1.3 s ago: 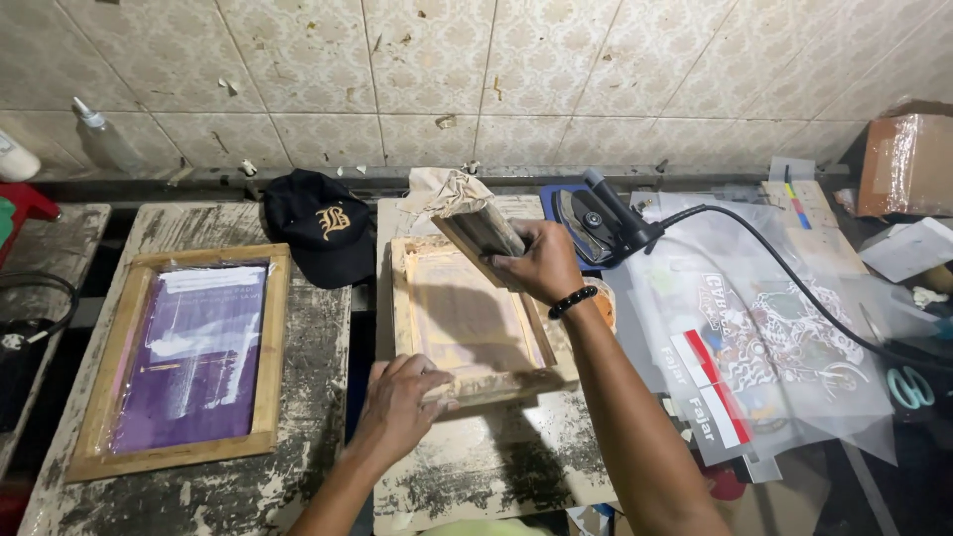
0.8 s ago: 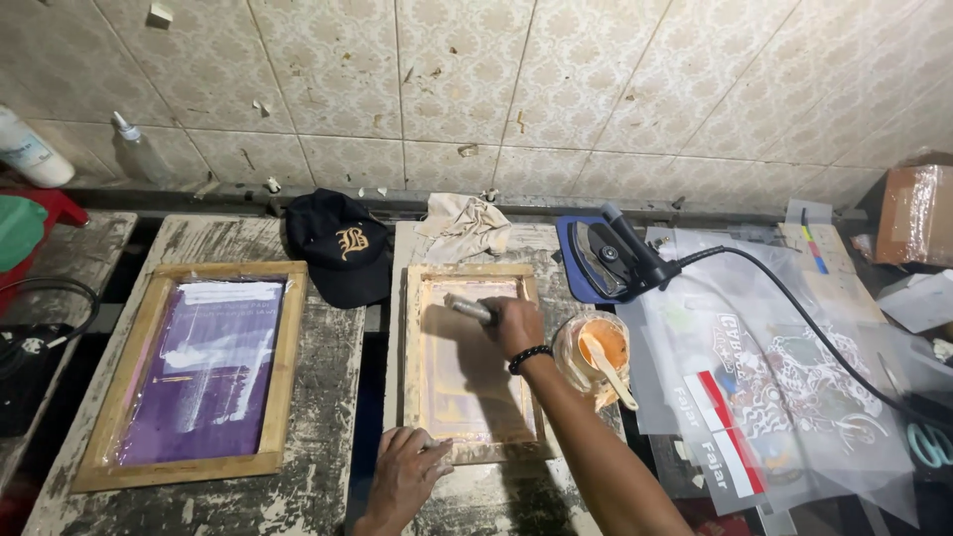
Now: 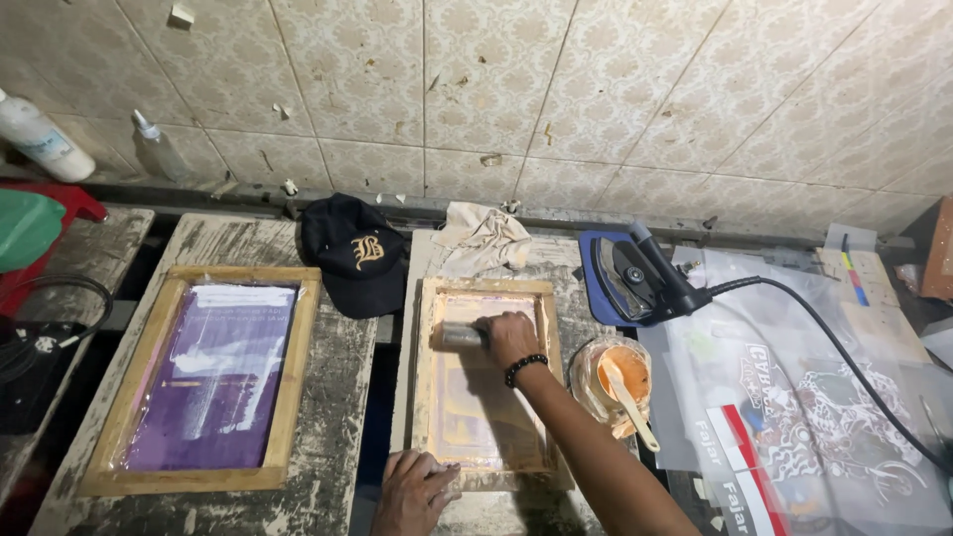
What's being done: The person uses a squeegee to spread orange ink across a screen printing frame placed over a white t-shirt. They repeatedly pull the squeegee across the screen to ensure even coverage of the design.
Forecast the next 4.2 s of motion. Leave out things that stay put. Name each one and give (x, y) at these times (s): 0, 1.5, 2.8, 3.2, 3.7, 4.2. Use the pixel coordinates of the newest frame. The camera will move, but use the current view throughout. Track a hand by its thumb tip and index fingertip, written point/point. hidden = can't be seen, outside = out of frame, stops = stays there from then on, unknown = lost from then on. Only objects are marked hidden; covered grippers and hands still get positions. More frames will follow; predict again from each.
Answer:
ink-stained squeegee: (468, 337) (480, 345) (475, 338) (474, 304) (482, 403) (481, 373)
right hand: (486, 327)/(476, 322) (498, 345)/(484, 336) (488, 348)/(480, 328) (492, 305)/(478, 298) (499, 392)/(486, 383) (498, 362)/(486, 353)

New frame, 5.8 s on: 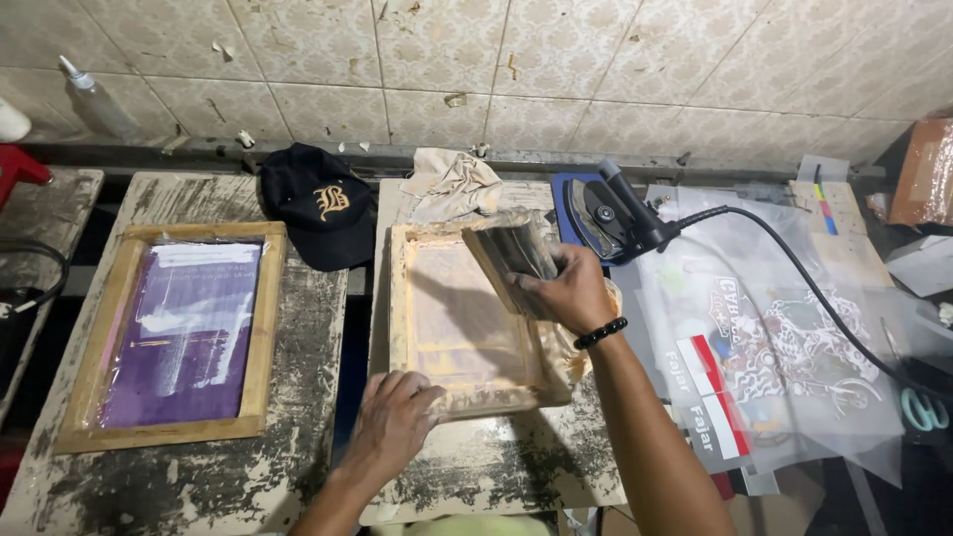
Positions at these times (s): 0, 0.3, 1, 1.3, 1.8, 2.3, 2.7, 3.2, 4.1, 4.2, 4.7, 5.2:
ink-stained squeegee: (514, 268) (515, 246) (446, 287) (453, 295) (458, 347) (450, 327) (432, 281) (453, 301) (460, 340) (462, 362) (450, 322) (441, 314)
left hand: (435, 420)/(442, 393) (434, 412)/(445, 384) (429, 435)/(433, 415) (430, 431)/(433, 413) (437, 433)/(435, 412) stops
right hand: (507, 277)/(515, 270) (505, 255)/(521, 251) (459, 297)/(449, 281) (468, 287)/(456, 283) (473, 338)/(466, 333) (466, 320)/(453, 308) (448, 272)/(446, 280) (472, 300)/(455, 290) (472, 339)/(468, 324) (478, 360)/(465, 343) (464, 319)/(453, 304) (452, 305)/(446, 298)

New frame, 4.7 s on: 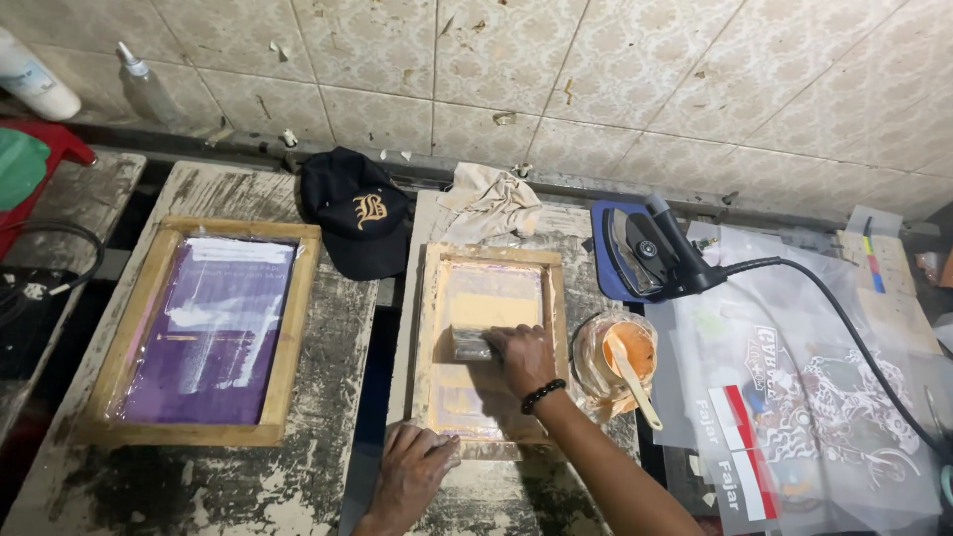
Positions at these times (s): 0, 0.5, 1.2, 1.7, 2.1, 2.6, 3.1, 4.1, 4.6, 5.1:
ink-stained squeegee: (479, 345) (471, 336) (479, 343) (487, 326) (488, 392) (491, 377) (481, 379) (526, 283) (506, 359) (505, 391)
right hand: (494, 343)/(484, 327) (484, 328)/(478, 320) (500, 338)/(486, 323) (501, 315)/(494, 308) (502, 394)/(495, 376) (506, 392)/(498, 369) (498, 387)/(494, 367) (531, 304)/(540, 292) (519, 362)/(517, 352) (534, 400)/(519, 387)

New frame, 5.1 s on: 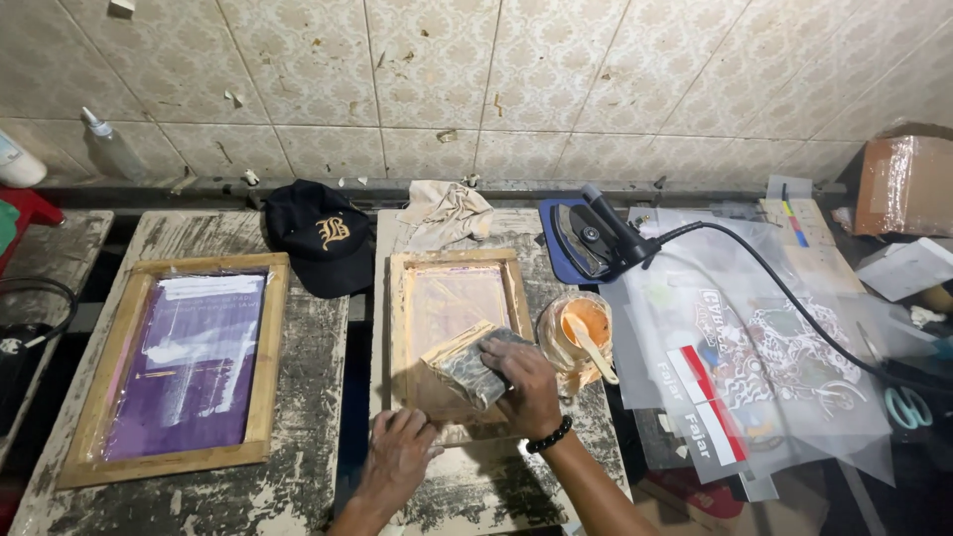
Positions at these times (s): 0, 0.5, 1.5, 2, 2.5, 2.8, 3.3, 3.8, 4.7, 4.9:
ink-stained squeegee: (472, 365) (517, 300) (478, 341) (463, 334) (438, 337) (430, 337) (434, 338) (440, 348) (430, 369) (418, 377)
wooden screen frame with orange ink: (462, 344) (474, 323) (462, 345) stops
ink-coated spatula: (591, 348) (591, 348) (591, 348) (600, 336) (608, 324) (555, 369) (517, 400) (521, 384) (532, 330) (528, 318)
left hand: (434, 448)/(438, 432) (438, 411)/(444, 393) (474, 392)/(463, 348) (451, 358)/(431, 327) (406, 335)/(400, 322) (401, 326)/(399, 324) (403, 324)/(405, 328) (407, 330)/(403, 327) (392, 352)/(394, 344) (377, 364)/(373, 350)
right hand: (501, 370)/(483, 358) (514, 311)/(529, 307) (471, 352)/(494, 365) (542, 341)/(557, 327) (633, 361)/(640, 353) (597, 384)/(591, 396) (553, 404)/(549, 408) (561, 391)/(554, 391) (569, 346)/(565, 349) (556, 340)/(560, 341)

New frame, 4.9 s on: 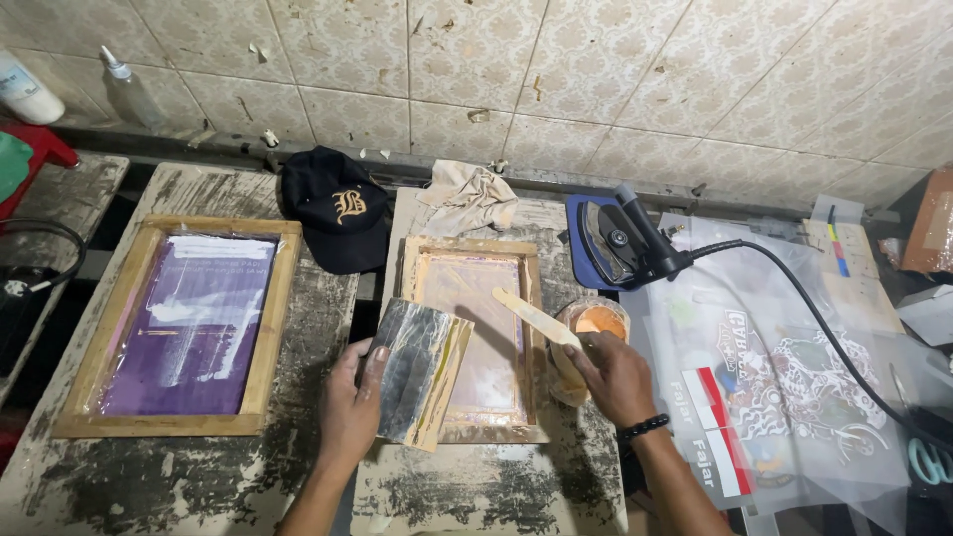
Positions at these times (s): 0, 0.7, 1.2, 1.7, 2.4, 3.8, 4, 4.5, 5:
ink-stained squeegee: (420, 374) (384, 379) (396, 351) (429, 372) (441, 372) (446, 395) (443, 405) (434, 413) (385, 378)
ink-coated spatula: (542, 323) (472, 319) (514, 335) (560, 413) (572, 419) (563, 388) (557, 380) (539, 346) (511, 338)
left hand: (378, 356)/(377, 339) (347, 354)/(351, 342) (382, 375)/(365, 339) (389, 349)/(405, 364) (401, 356)/(417, 361) (378, 384)/(415, 389) (376, 404)/(412, 390) (364, 414)/(400, 398) (373, 373)/(367, 366)
right hand: (569, 351)/(573, 351) (505, 392)/(491, 340) (533, 379)/(528, 361) (599, 430)/(583, 415) (616, 435)/(601, 427) (607, 408)/(590, 395) (605, 399)/(587, 388) (578, 369)/(571, 366) (523, 358)/(521, 345)

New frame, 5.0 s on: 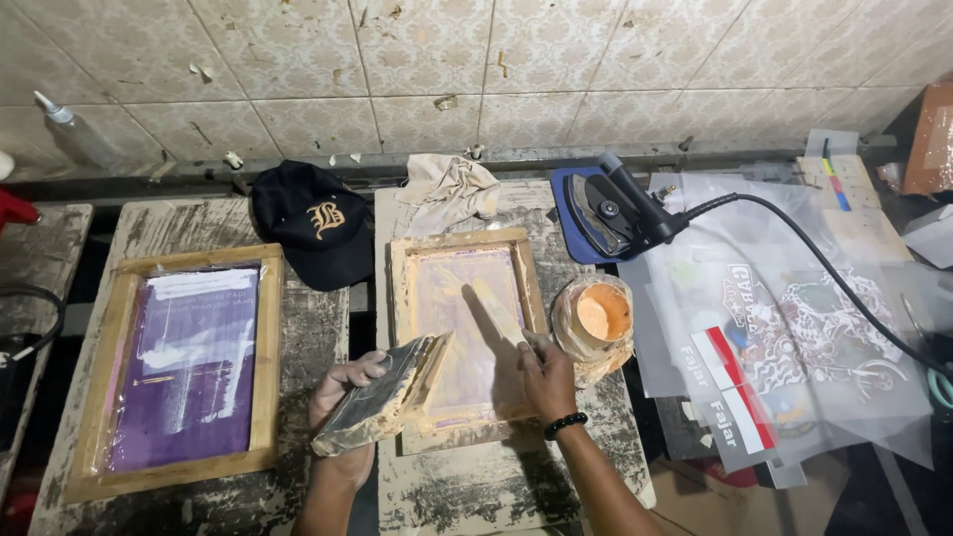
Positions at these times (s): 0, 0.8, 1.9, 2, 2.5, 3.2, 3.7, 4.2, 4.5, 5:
ink-stained squeegee: (384, 395) (358, 394) (361, 390) (363, 391) (367, 397) (374, 391) (373, 373) (365, 376) (357, 377) (356, 386)
ink-coated spatula: (511, 328) (476, 312) (499, 305) (495, 301) (488, 307) (537, 361) (464, 407) (457, 404) (467, 384) (496, 360)
left hand: (371, 392)/(365, 385) (351, 399)/(338, 383) (348, 406)/(344, 380) (350, 399)/(345, 381) (348, 388)/(348, 388) (378, 388)/(355, 383) (378, 364)/(357, 364) (371, 370)/(350, 365) (356, 385)/(345, 367) (362, 381)/(341, 377)
right hand: (526, 347)/(522, 333) (496, 335)/(497, 343) (512, 348)/(512, 325) (507, 332)/(507, 325) (507, 367)/(495, 345) (545, 393)/(539, 374) (504, 459)/(491, 438) (492, 450)/(481, 432) (498, 436)/(488, 421) (520, 395)/(518, 378)

